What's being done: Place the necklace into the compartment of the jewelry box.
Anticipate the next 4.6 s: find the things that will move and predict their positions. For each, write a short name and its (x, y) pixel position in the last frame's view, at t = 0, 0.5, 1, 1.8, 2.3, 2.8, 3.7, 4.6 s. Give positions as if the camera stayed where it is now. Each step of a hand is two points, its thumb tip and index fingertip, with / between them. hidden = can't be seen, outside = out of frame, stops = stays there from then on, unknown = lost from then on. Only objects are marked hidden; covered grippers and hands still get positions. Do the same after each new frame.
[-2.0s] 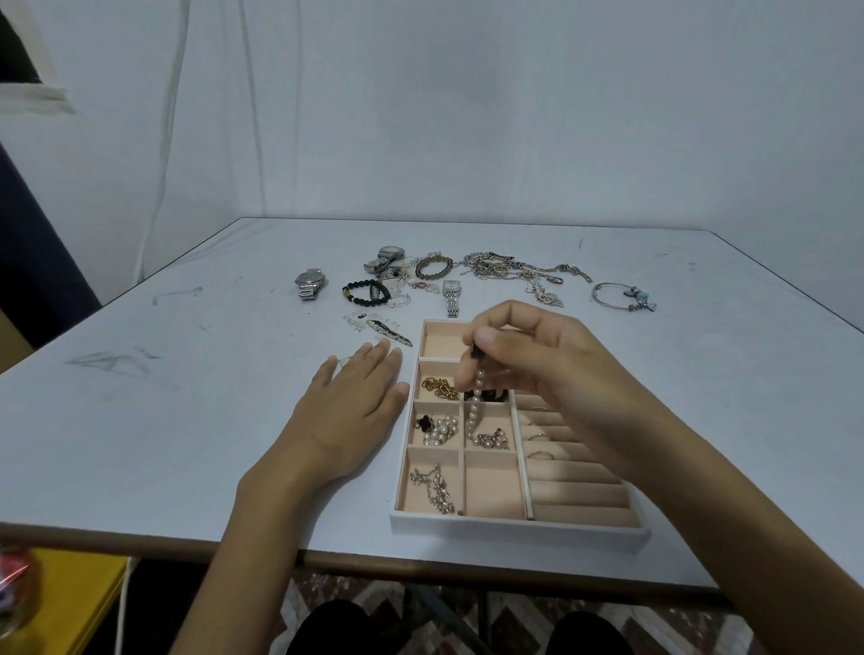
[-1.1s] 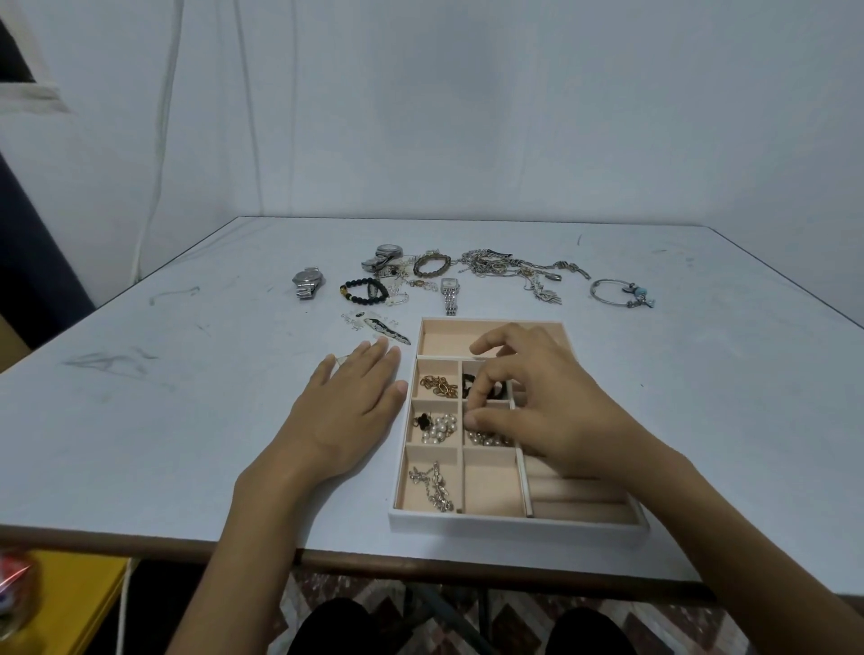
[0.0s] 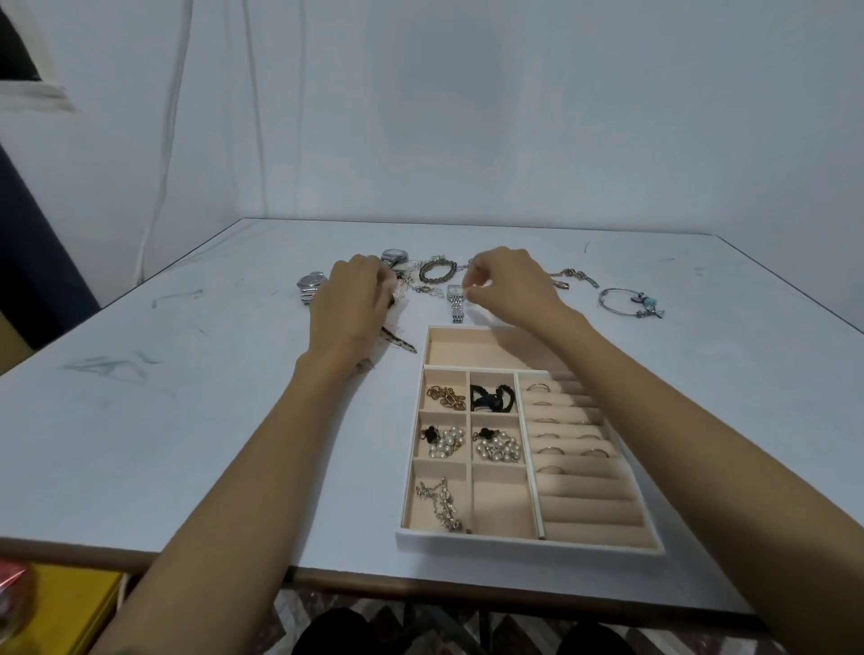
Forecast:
silver sparkly earring: hidden hidden (379, 276) (433, 288) (426, 470) (431, 499) stops
silver sparkly earring: hidden hidden (460, 251) (533, 311) (534, 322) (533, 330) (477, 498) (502, 491)
left hand: (390, 275)/(385, 281) (381, 264)/(377, 271) (376, 261)/(373, 269) (421, 276)/(426, 288) (447, 447)/(455, 456) (456, 494)/(476, 482) (406, 363)/(397, 325) (405, 363)/(397, 327)
right hand: (473, 286)/(465, 285) (454, 285)/(454, 282) (469, 220)/(465, 227) (516, 280)/(512, 292) (513, 289)/(508, 304) (505, 299)/(501, 311) (491, 477)/(466, 466) (497, 488)/(487, 477)

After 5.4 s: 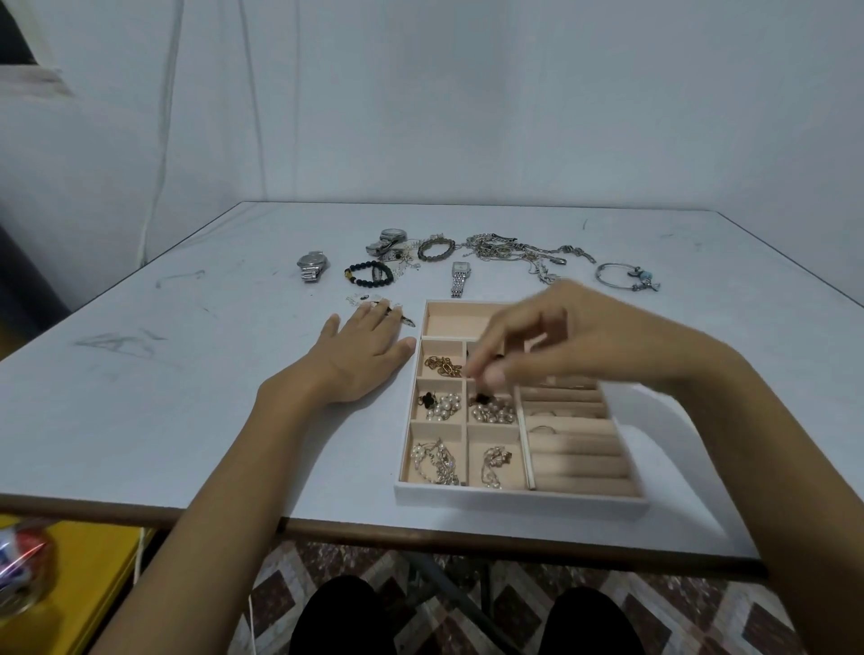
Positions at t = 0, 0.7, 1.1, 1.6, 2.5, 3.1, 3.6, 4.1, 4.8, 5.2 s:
silver shell-shaped earring: (548, 275) (548, 275) (548, 275) (537, 268) (522, 256) (451, 274) (446, 273) (452, 280) (472, 318) (450, 466)
silver hoop earring: hidden (544, 274) (574, 272) (581, 257) (584, 256) (513, 236) (481, 366) (498, 466) (506, 470) (506, 470)
left hand: (405, 337)/(396, 303) (406, 339)/(398, 304) (409, 294)/(409, 277) (552, 262)/(564, 253) (497, 248)/(511, 242) (435, 271)/(448, 266) (436, 264)/(438, 263) (440, 272)/(442, 269) (467, 313)/(467, 303) (450, 468)/(445, 458)
right hand: (487, 381)/(469, 374) (545, 281)/(551, 281) (579, 256)/(572, 264) (590, 258)/(583, 257) (591, 252)/(586, 257) (515, 241)/(517, 222) (485, 373)/(465, 364) (510, 458)/(488, 448) (492, 340)/(498, 322) (509, 274)/(511, 277)

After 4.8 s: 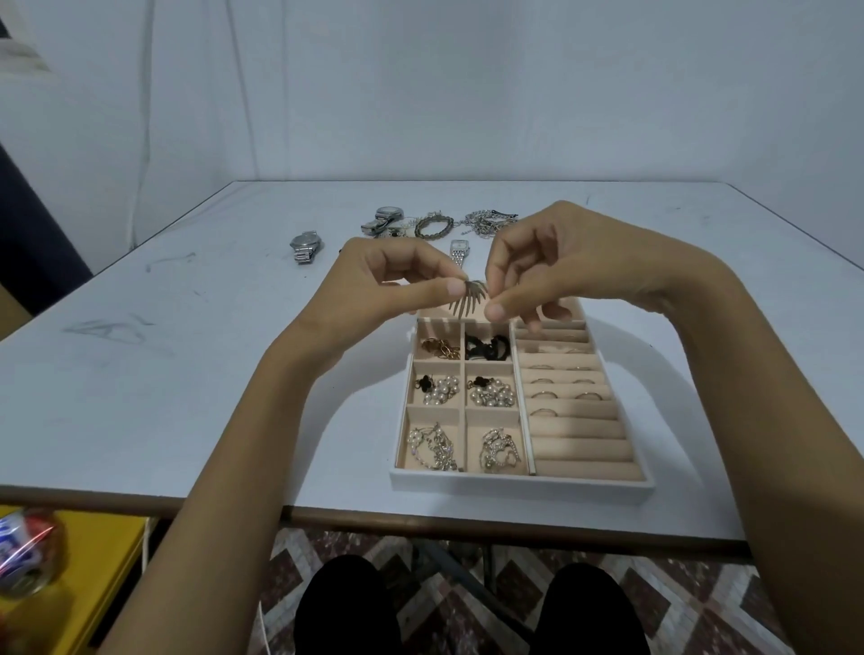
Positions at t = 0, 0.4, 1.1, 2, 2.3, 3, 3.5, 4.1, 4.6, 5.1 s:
silver shell-shaped earring: (468, 297) (447, 450) (440, 443) stops
dangling earring with black bead: hidden hidden hidden hidden hidden hidden hidden (405, 186) (409, 173) (437, 218)
small green stud earring: hidden hidden hidden hidden hidden hidden hidden (577, 211) (555, 190) (512, 181)
left hand: (463, 292)/(463, 282) (445, 454)/(441, 443) (435, 451)/(425, 461) (407, 247)/(424, 246) (409, 234)/(416, 235) (415, 239)/(424, 236) (408, 241)/(412, 244) (396, 144)/(402, 151) (411, 124)/(415, 134) (441, 171)/(442, 183)
right hand: (490, 320)/(496, 302) (508, 250)/(510, 253) (570, 273)/(549, 268) (570, 273)/(549, 268) (569, 276)/(550, 269) (566, 275)/(550, 273) (554, 236)/(551, 233) (579, 200)/(578, 203) (562, 185)/(555, 184) (516, 178)/(514, 178)

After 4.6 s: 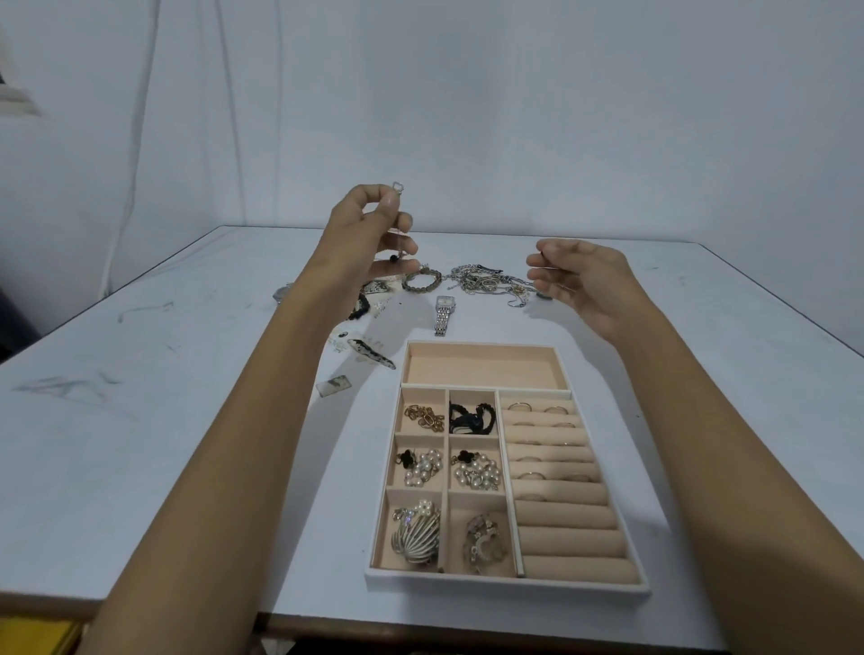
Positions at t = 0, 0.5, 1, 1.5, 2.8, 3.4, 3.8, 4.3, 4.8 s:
dangling earring with black bead: (396, 240) (422, 290) (420, 353) (420, 402) (418, 422) stops
small green stud earring: (539, 253) (497, 247) (511, 343) (525, 359) (497, 393) (462, 463) (474, 472) stops
left hand: (398, 193)/(403, 201) (427, 242)/(428, 253) (419, 307)/(436, 283) (423, 370)/(442, 353) (390, 355)/(407, 323) (390, 372)/(389, 339) stops
right hand: (545, 251)/(539, 249) (501, 248)/(499, 247) (519, 345)/(509, 332) (535, 360)/(527, 347) (502, 401)/(492, 391) (461, 467)/(451, 459) (469, 433)/(454, 417) (576, 307)/(547, 300) (544, 294)/(546, 290)

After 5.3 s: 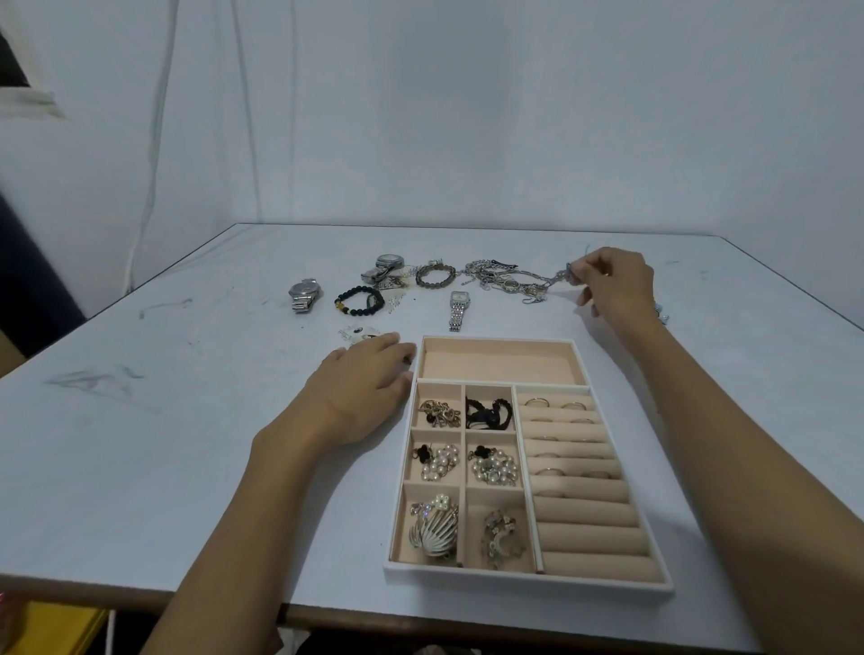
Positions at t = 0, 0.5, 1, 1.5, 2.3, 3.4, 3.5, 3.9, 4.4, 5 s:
silver link chain necklace: (527, 280) (527, 262) (515, 237) (523, 238) (506, 265) (490, 265) (492, 267) (492, 270) (491, 271) (460, 263)
left hand: (408, 366)/(418, 342) (471, 288)/(469, 257) (499, 259)/(514, 269) (497, 275)/(500, 282) (481, 222)/(494, 220) (473, 208)/(489, 203) (476, 210)/(492, 205) (481, 209)/(494, 204) (477, 234)/(491, 231) (440, 218)/(453, 212)
right hand: (580, 266)/(572, 274) (554, 210)/(541, 209) (550, 189)/(537, 184) (580, 187)/(571, 178) (520, 293)/(506, 294) (498, 297)/(480, 283) (497, 297)/(480, 294) (515, 269)/(502, 261) (498, 246)/(505, 235) (500, 319)/(500, 318)

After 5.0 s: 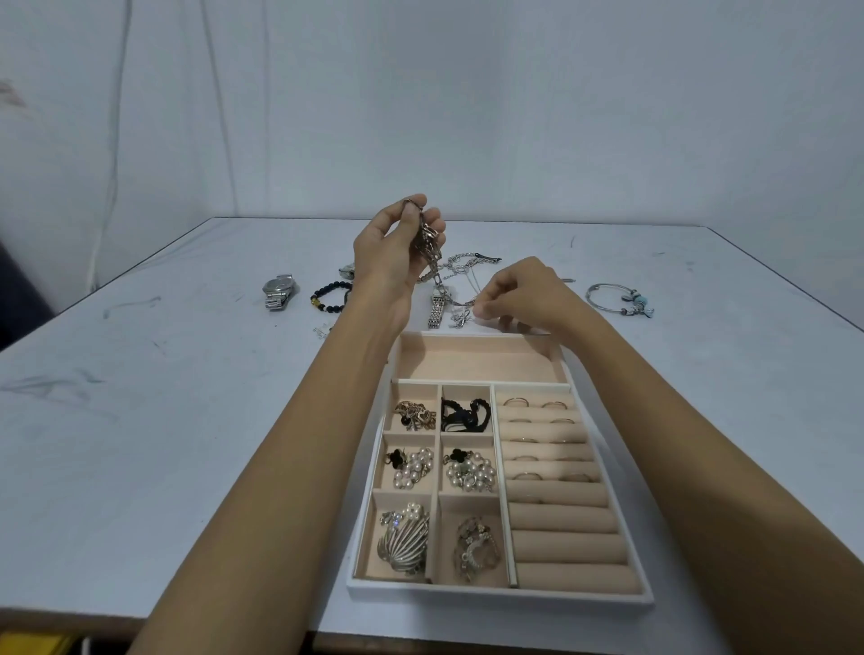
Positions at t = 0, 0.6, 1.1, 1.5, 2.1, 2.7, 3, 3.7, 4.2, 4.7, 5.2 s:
silver link chain necklace: (432, 257) (430, 262) (432, 261) (436, 248) (399, 226) (437, 261) (428, 260) (400, 264) (403, 273) (380, 258) (387, 245)
dangling earring with black bead: (460, 317) (475, 289) (486, 252) (481, 319) (481, 321) (481, 321) (481, 321) (481, 321) (481, 321) (481, 312) (480, 302)
left hand: (415, 209)/(428, 203) (412, 212)/(424, 208) (421, 218)/(434, 215) (424, 198)/(439, 190) (347, 180)/(353, 169) (403, 235)/(415, 227) (436, 255)/(447, 240) (388, 246)/(393, 233) (402, 252)/(408, 241) (369, 241)/(388, 226) (365, 213)/(394, 211)
right hand: (481, 315)/(481, 314) (478, 292)/(480, 294) (488, 255)/(491, 255) (484, 295)/(484, 297) (542, 270)/(533, 270) (470, 161)/(475, 151) (423, 200)/(423, 183) (415, 285)/(431, 273) (472, 249)/(468, 239) (496, 316)/(489, 315) (492, 305)/(484, 294)

